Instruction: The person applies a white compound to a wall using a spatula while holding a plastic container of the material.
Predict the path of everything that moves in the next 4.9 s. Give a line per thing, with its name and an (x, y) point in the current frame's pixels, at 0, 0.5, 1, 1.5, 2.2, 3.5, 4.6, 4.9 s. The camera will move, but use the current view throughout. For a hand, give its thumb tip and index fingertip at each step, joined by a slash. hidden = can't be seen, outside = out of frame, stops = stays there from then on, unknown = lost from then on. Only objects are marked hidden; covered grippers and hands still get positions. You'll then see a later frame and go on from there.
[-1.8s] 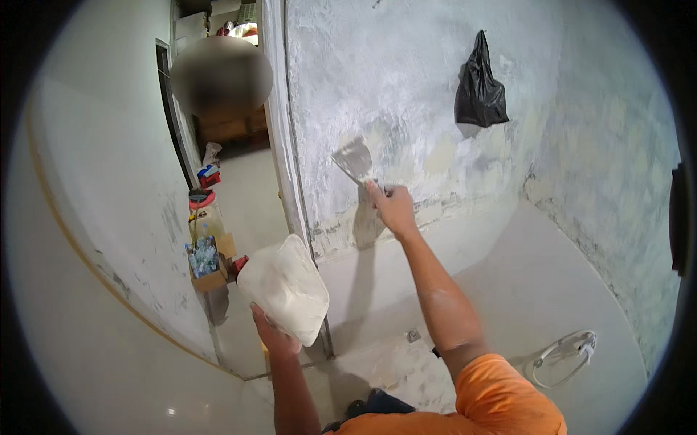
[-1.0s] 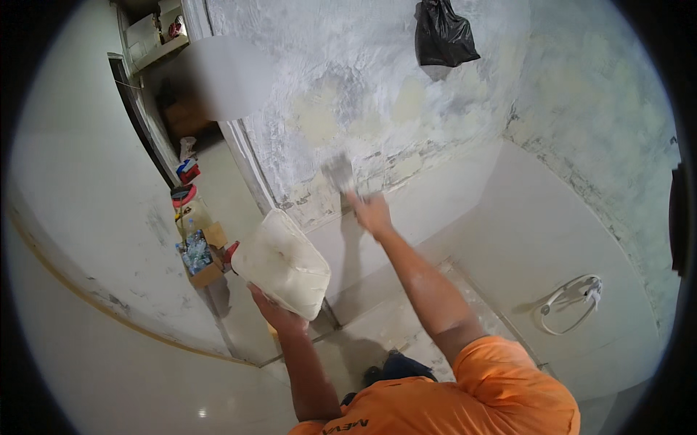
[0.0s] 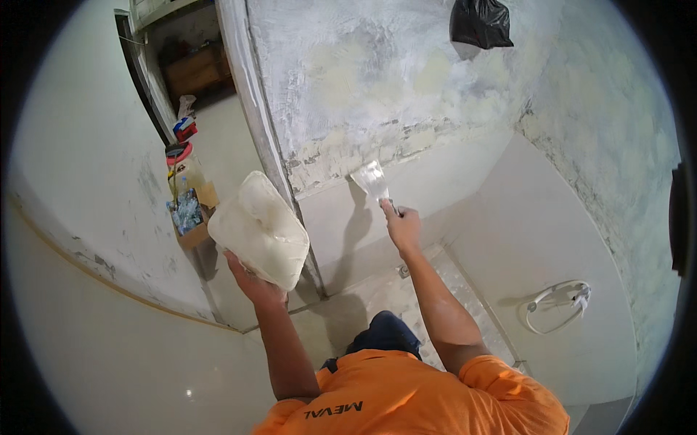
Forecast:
translucent plastic container of white compound: (259, 231) (243, 236) (255, 239) (289, 247) (337, 233) (343, 253) (286, 242) (274, 231)
metal spatula with dark handle: (378, 191) (365, 196) (328, 181) (391, 232) (392, 255) (382, 282) (406, 259) (374, 241)
left hand: (224, 255)/(235, 229) (209, 261)/(220, 236) (219, 259)/(230, 237) (247, 259)/(264, 241) (301, 241)/(324, 225) (298, 268)/(314, 243) (249, 258)/(268, 232) (235, 252)/(256, 224)
right hand: (382, 201)/(392, 223) (370, 205)/(378, 226) (338, 192)/(351, 209) (395, 241)/(400, 266) (397, 269)/(400, 295) (419, 310)/(404, 286) (441, 284)/(427, 272) (409, 248)/(393, 255)

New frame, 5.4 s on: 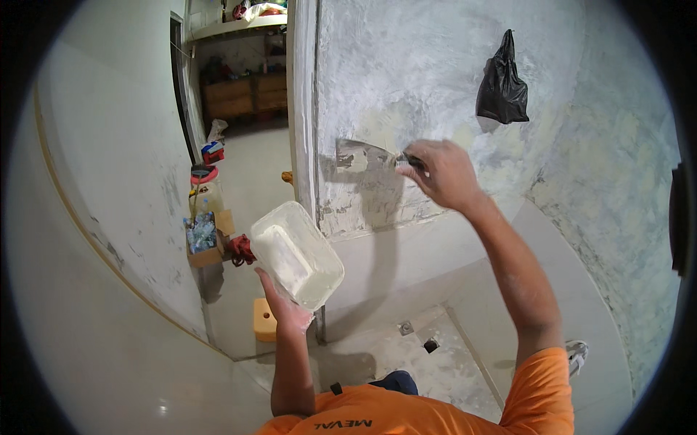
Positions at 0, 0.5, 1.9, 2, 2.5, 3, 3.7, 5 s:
translucent plastic container of white compound: (291, 263) (284, 259) (281, 269) (276, 270) (276, 277) (277, 274) (309, 278) (324, 273)
metal spatula with dark handle: (382, 159) (420, 156) (348, 219) (359, 248) (340, 176) (370, 160) (407, 180) (377, 297)
right hand: (401, 166)/(415, 161) (431, 164)/(456, 172) (349, 227)/(353, 247) (360, 255)/(367, 273) (341, 194)/(347, 220) (375, 184)/(375, 211) (408, 194)/(405, 219) (382, 306)/(380, 331)

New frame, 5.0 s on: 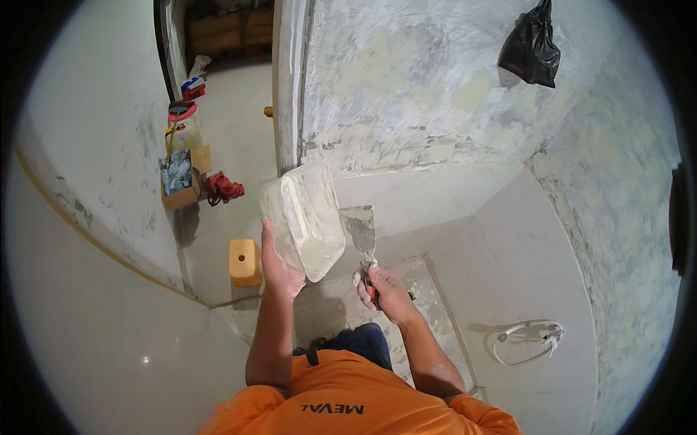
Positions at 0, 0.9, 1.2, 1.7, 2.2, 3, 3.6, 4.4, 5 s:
translucent plastic container of white compound: (305, 220) (297, 214) (304, 219) (332, 224) (320, 219) (320, 220) (321, 226) (327, 237) (333, 226)
metal spatula with dark handle: (365, 251) (372, 260) (376, 255) (391, 246) (389, 253) (414, 235) (384, 256) (370, 267) (376, 267)
left hand: (262, 220)/(289, 206) (252, 231)/(272, 208) (258, 231)/(281, 214) (312, 237)/(298, 209) (294, 231)/(298, 213) (283, 226)/(301, 210) (284, 227)/(305, 218) (287, 233)/(310, 219) (298, 224)/(318, 217)
right hand: (370, 263)/(366, 291) (379, 287)/(384, 286) (382, 283)/(390, 285) (393, 275)/(397, 273) (392, 281)/(397, 278) (408, 267)/(414, 258) (399, 289)/(400, 273) (385, 296)/(386, 283) (390, 294)/(386, 300)

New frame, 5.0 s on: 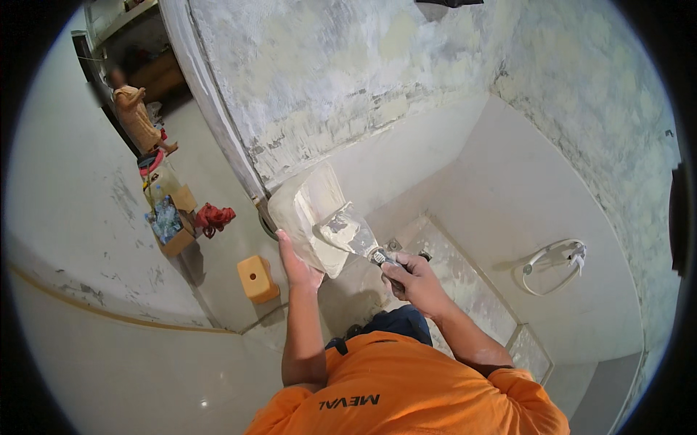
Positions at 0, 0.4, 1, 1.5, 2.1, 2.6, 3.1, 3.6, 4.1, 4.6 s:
translucent plastic container of white compound: (310, 217) (303, 216) (293, 206) (281, 207) (257, 165) (249, 158) (244, 161) (235, 180) (216, 183) (209, 214)
metal spatula with dark handle: (363, 244) (362, 232) (348, 231) (358, 210) (290, 59) outside (279, 1) outside (256, 92) (272, 214)
left hand: (274, 229)/(295, 214) (270, 229)/(290, 213) (276, 230)/(272, 221) (259, 229)/(258, 225) (220, 197)/(241, 174) (206, 192)/(234, 166) (198, 187)/(227, 159) (191, 215)/(221, 186) (175, 225)/(205, 193) (177, 252)/(194, 211)
right hand: (386, 266)/(384, 273) (381, 257)/(379, 261) (366, 256)/(365, 260) (375, 237)/(369, 242) (327, 64)/(325, 46) outside (303, 5)/outside outside (288, 125)/(306, 110) (306, 233)/(298, 214)

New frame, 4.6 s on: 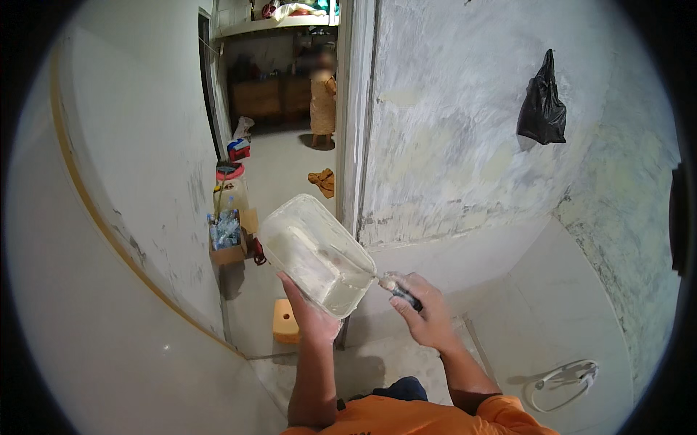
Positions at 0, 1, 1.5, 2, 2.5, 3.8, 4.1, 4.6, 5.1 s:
translucent plastic container of white compound: (317, 256) (318, 278) (304, 275) (339, 290) (350, 289) (348, 261) (363, 236) (367, 216) (342, 210)
metal spatula with dark handle: (372, 276) (370, 321) (407, 317) (405, 315) (385, 342) (432, 176) (454, 80) (463, 80) (472, 61)
left hand: (280, 273)/(300, 246) (281, 298)/(297, 270) (267, 294)/(284, 270) (304, 303)/(310, 276) (333, 295)/(327, 277) (303, 268)/(327, 249) (314, 238)/(342, 221) (324, 217)/(349, 204) (301, 212)/(327, 192)
right hand: (395, 299)/(392, 283) (384, 338)/(379, 349) (421, 340)/(421, 340) (437, 351)/(428, 328) (411, 366)/(406, 350) (450, 195)/(446, 208) (476, 93)/(480, 96) (474, 98)/(499, 112) (488, 77)/(518, 95)

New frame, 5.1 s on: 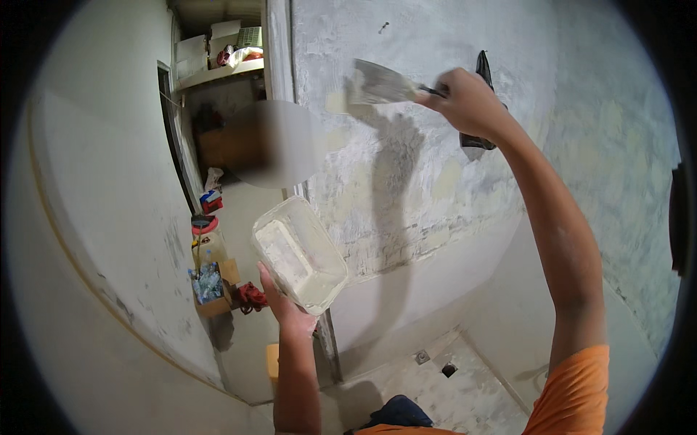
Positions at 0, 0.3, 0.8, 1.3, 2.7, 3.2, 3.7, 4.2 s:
translucent plastic container of white compound: (301, 256) (301, 254) (296, 263) (284, 284) (274, 276) (271, 283) (284, 287) (278, 286)
metal spatula with dark handle: (400, 88) (379, 116) (415, 129) (406, 135) (377, 288) (367, 288) (354, 262) (365, 248)
left hand: (262, 263)/(286, 241) (262, 267)/(281, 242) (258, 277)/(280, 256) (243, 293)/(265, 270) (237, 279)/(257, 266) (240, 285)/(252, 271) (251, 286)/(271, 273) (245, 287)/(263, 275)
right hand: (418, 100)/(453, 110) (395, 135)/(421, 149) (430, 145)/(459, 160) (412, 141)/(445, 148) (379, 295)/(381, 317) (369, 297)/(369, 321) (360, 271)/(362, 295) (372, 261)/(372, 288)

